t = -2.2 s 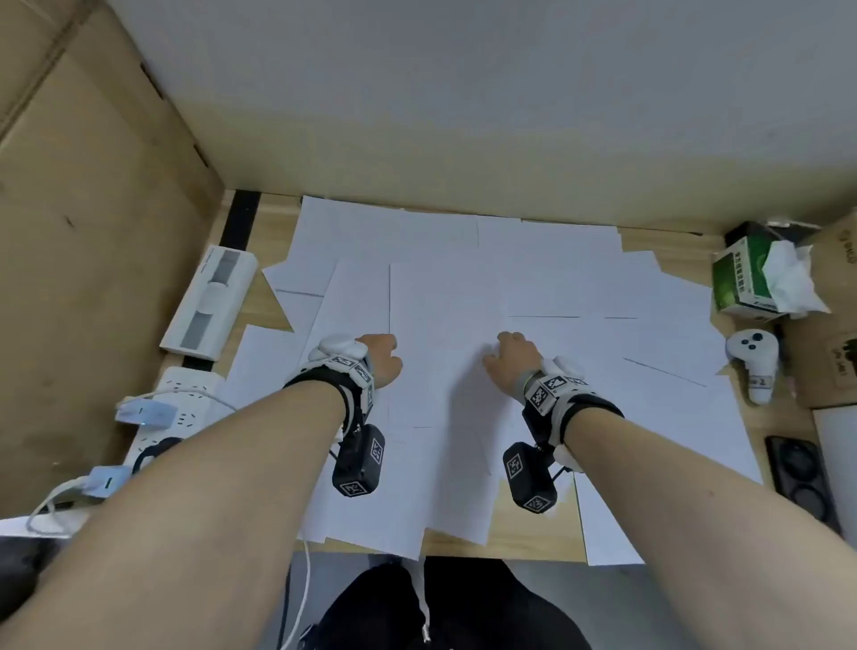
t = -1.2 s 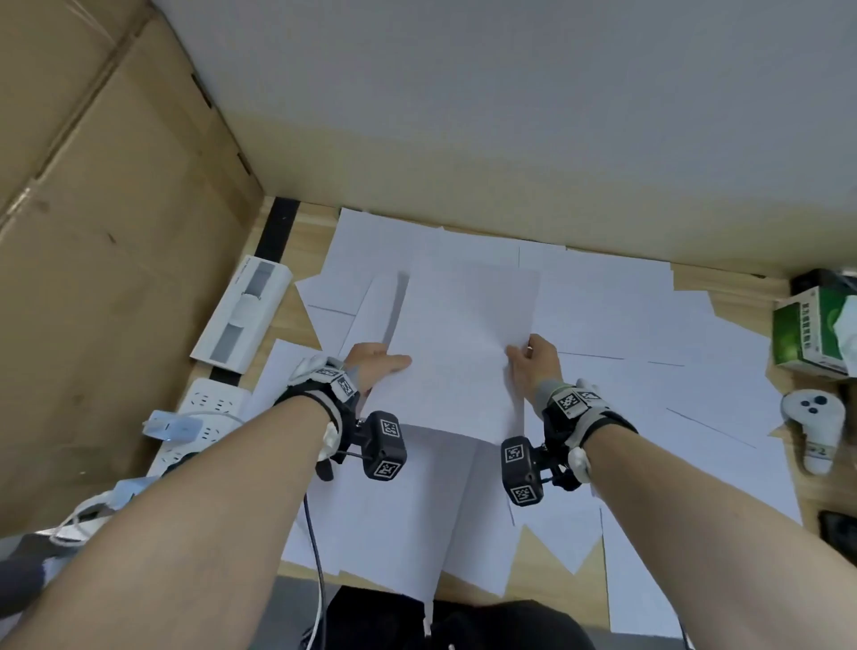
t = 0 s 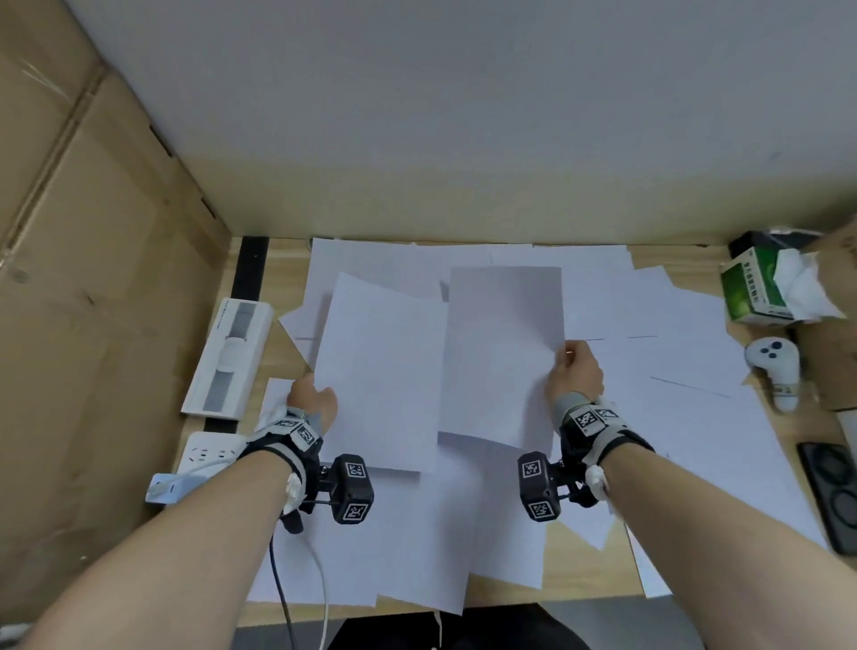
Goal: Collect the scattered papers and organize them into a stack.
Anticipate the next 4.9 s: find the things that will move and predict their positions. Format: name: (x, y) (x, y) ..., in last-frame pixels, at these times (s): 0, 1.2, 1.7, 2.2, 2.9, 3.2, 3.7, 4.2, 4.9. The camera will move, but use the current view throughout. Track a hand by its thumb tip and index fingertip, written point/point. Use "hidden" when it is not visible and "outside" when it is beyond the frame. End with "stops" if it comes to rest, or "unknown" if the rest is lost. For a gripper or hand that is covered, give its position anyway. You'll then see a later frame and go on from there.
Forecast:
stack of white paper: (380, 375) (462, 363) (439, 314) (442, 330) (436, 354) (440, 352) (452, 372) (462, 391) (474, 413)
white paper sheet: (502, 355) (467, 362) hidden hidden hidden hidden hidden hidden hidden
white paper sheet: (564, 292) (564, 292) (564, 292) (564, 292) (566, 291) (567, 292) (488, 360) (465, 389) hidden
left hand: (321, 392)/(317, 387) (418, 365)/(411, 371) (402, 317)/(404, 323) (403, 338)/(404, 346) (393, 358)/(400, 363) (397, 360)/(406, 364) (408, 372)/(408, 372) (436, 397)/(418, 400) (428, 420)/(427, 428)
right hand: (567, 353)/(561, 354) (532, 356)/(524, 367) (558, 320)/(587, 325) (542, 346)/(544, 322) (527, 330)/(539, 325) (545, 333)/(535, 327) (551, 398)/(541, 378) (513, 420)/(523, 408) (591, 473)/(628, 485)

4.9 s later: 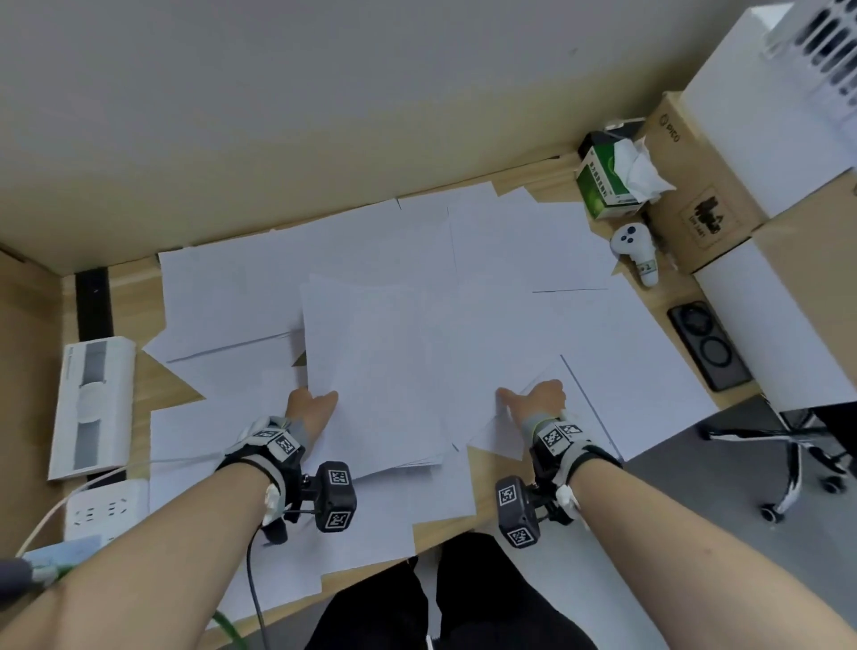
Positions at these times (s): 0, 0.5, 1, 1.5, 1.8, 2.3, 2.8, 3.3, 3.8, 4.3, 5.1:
stack of white paper: (375, 378) (361, 401) (312, 414) (310, 409) (306, 403) (300, 414) (293, 420) (289, 340) (279, 276) (279, 277) (259, 301)
white paper sheet: (495, 369) (476, 362) (467, 330) (478, 292) (389, 342) (303, 404) hidden hidden hidden hidden hidden
left hand: (330, 399)/(328, 407) (324, 426)/(323, 434) (256, 446)/(266, 447) (259, 442)/(265, 454) (277, 435)/(270, 437) (278, 424)/(263, 435) (269, 421)/(264, 427) (260, 374)/(256, 369) (248, 294)/(232, 284) (254, 301)/(240, 301) (215, 355)/(222, 341)
right hand: (500, 397)/(536, 396) (510, 392)/(510, 395) (520, 379)/(513, 377) (499, 352)/(506, 348) (448, 359)/(446, 371) (370, 397)/(371, 403) (342, 388)/(355, 381) (329, 355)/(336, 333) (323, 275)/(321, 254) (323, 289)/(320, 274) (316, 310)/(317, 316)

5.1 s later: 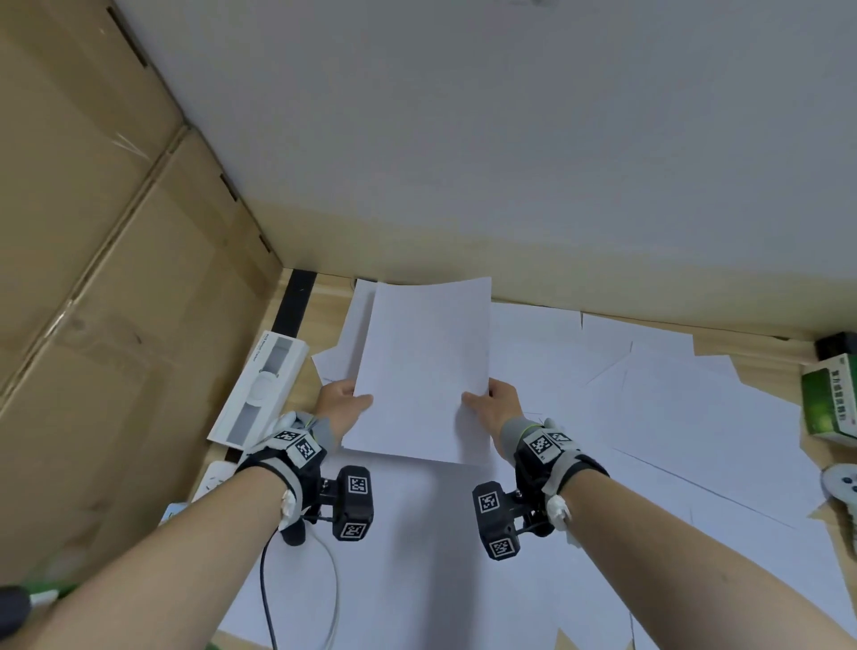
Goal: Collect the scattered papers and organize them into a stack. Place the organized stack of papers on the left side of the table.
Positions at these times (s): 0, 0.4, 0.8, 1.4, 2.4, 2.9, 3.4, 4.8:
stack of white paper: (424, 371) (399, 368) (394, 371) stops
bunch of white paper sheets: hidden hidden hidden (452, 576) (483, 582) (366, 555) (380, 572) (345, 556)
left hand: (368, 403)/(379, 394) (344, 403)/(351, 395) (340, 402)/(347, 394) (412, 486)/(425, 483) (408, 558)/(408, 561) (310, 563)/(312, 546) (322, 582)/(326, 574) (290, 570)/(296, 544)
right hand: (467, 401)/(465, 405) (443, 403)/(437, 398) (462, 412)/(462, 407) (536, 532)/(528, 527) (540, 604)/(537, 618) (503, 582)/(518, 573) (531, 616)/(538, 627) (456, 573)/(461, 563)

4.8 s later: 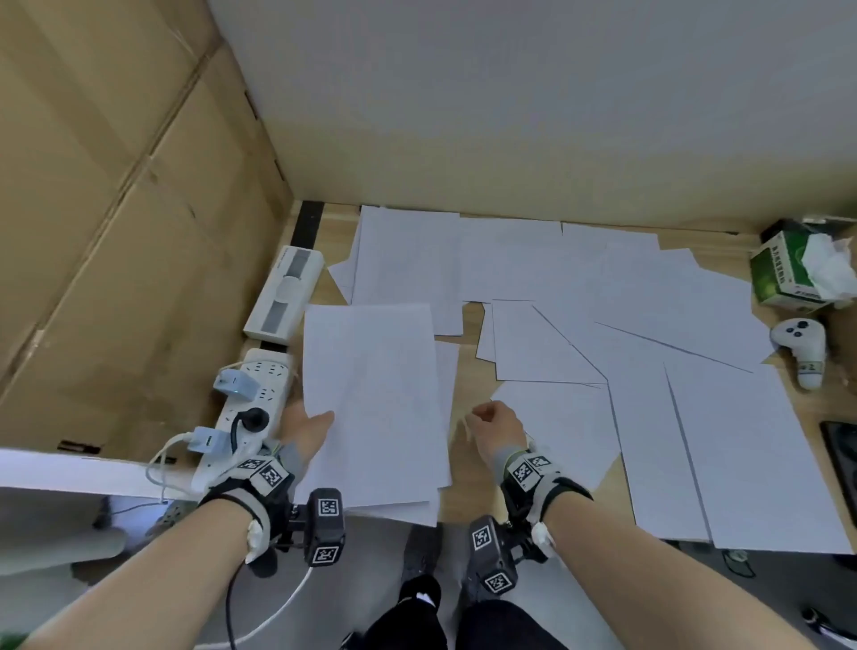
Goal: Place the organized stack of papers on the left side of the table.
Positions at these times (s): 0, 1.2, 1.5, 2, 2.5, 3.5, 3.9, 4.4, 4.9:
stack of white paper: (410, 265) (410, 265) (410, 265) (410, 265) (412, 271) (417, 280) (416, 254) (416, 292) (411, 378)
bunch of white paper sheets: (375, 405) (390, 401) (382, 409) (410, 406) (415, 279) (417, 280) hidden hidden hidden
white paper sheet: (549, 436) (525, 388) (471, 398) (415, 406) hidden hidden hidden hidden hidden
left hand: (329, 415)/(331, 400) (343, 407)/(338, 395) (347, 418)/(343, 409) (378, 408)/(377, 400) (377, 283)/(381, 267) (373, 292)/(380, 285) (370, 273)/(372, 257) (376, 294)/(368, 283) (367, 362)/(372, 357)
right hand: (470, 416)/(473, 413) (593, 402)/(587, 407) (525, 405)/(519, 410) (460, 408)/(472, 405) (454, 283)/(456, 282) (445, 288)/(450, 288) (444, 284)/(447, 269) (446, 307)/(453, 295) (448, 370)/(449, 356)

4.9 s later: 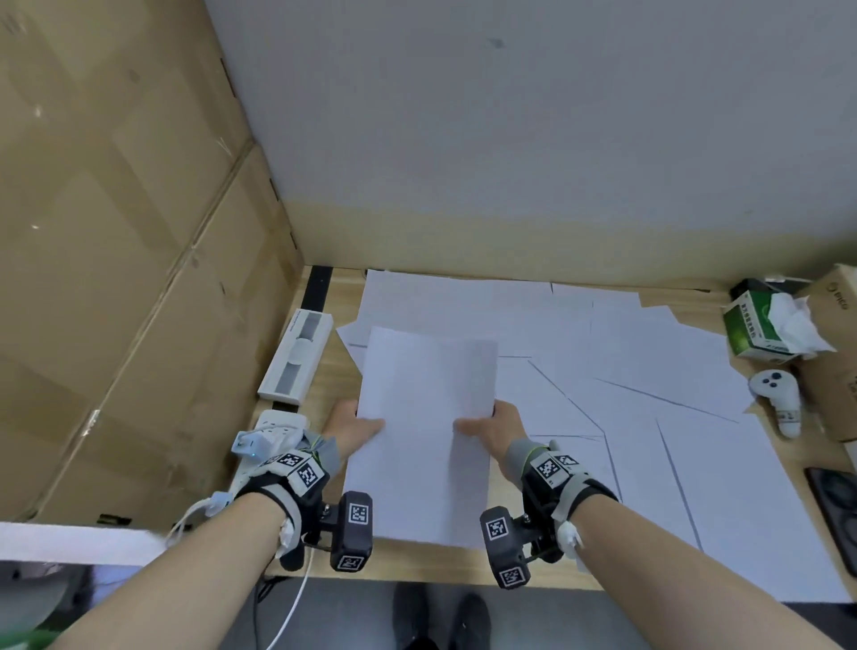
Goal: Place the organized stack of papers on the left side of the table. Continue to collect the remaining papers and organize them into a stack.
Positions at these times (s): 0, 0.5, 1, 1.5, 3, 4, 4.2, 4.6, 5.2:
stack of white paper: (422, 436) (411, 497) (422, 494) stops
loose bunch of white paper sheets: hidden (419, 311) (419, 311) (419, 311) (419, 311) (436, 332) (399, 365) (370, 432) (388, 422)
white paper sheet: hidden (396, 369) (396, 369) (396, 369) (396, 369) (396, 369) (396, 369) (398, 336) (396, 328)
left hand: (383, 423)/(387, 418) (372, 491)/(368, 493) (377, 485)/(373, 486) (430, 422)/(413, 408) (383, 350)/(366, 343) (412, 339)/(415, 326) (356, 371)/(358, 371) (322, 438)/(318, 443) (327, 449)/(336, 444)
right hand: (459, 429)/(460, 416) (461, 477)/(456, 476) (469, 472)/(469, 462) (536, 434)/(532, 424) (451, 351)/(452, 331) (467, 338)/(465, 352) (468, 342)/(465, 346) (426, 391)/(418, 367) (458, 357)/(453, 340)

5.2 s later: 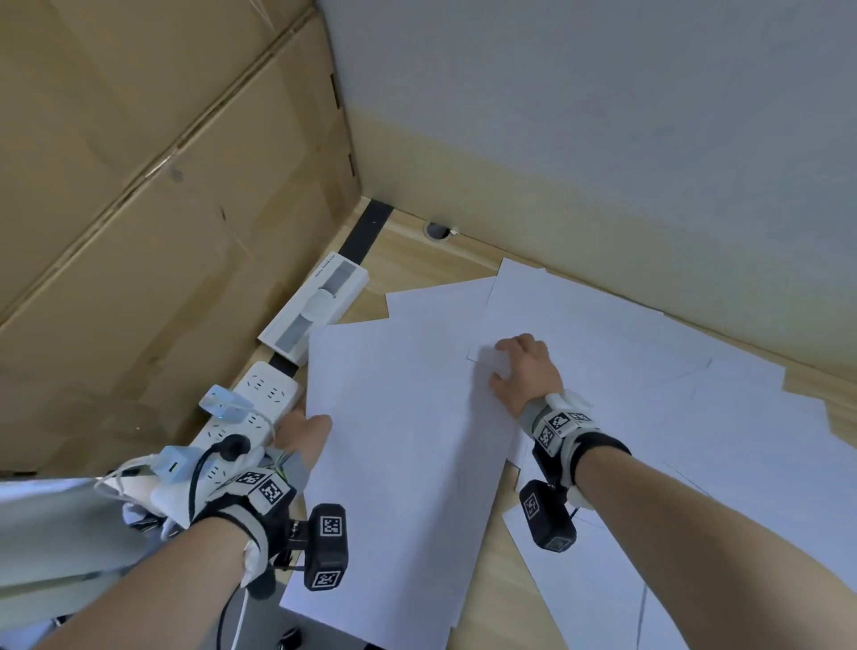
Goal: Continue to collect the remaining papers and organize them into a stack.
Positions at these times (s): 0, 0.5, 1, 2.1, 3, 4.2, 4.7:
loose bunch of white paper sheets: (388, 422) (420, 410) (447, 395) (403, 382) (450, 350) (445, 443) (417, 503)
white paper sheet: (435, 315) (438, 318) (499, 301) hidden hidden hidden hidden
white paper sheet: (562, 335) (566, 327) (482, 409) hidden hidden hidden hidden
white paper sheet: hidden hidden (608, 372) (499, 331) (580, 259) (473, 434) (424, 516)
left hand: (311, 430)/(318, 433) (362, 402)/(369, 400) (418, 358)/(431, 375) (351, 352)/(354, 364) (412, 319)/(411, 318) (405, 419)/(395, 397) (361, 475)/(360, 455)
right hand: (497, 377)/(499, 351) (539, 361)/(524, 358) (548, 448)/(528, 457) (478, 328)/(474, 282) (626, 273)/(638, 283) (511, 434)/(527, 432) (473, 508)/(479, 501)

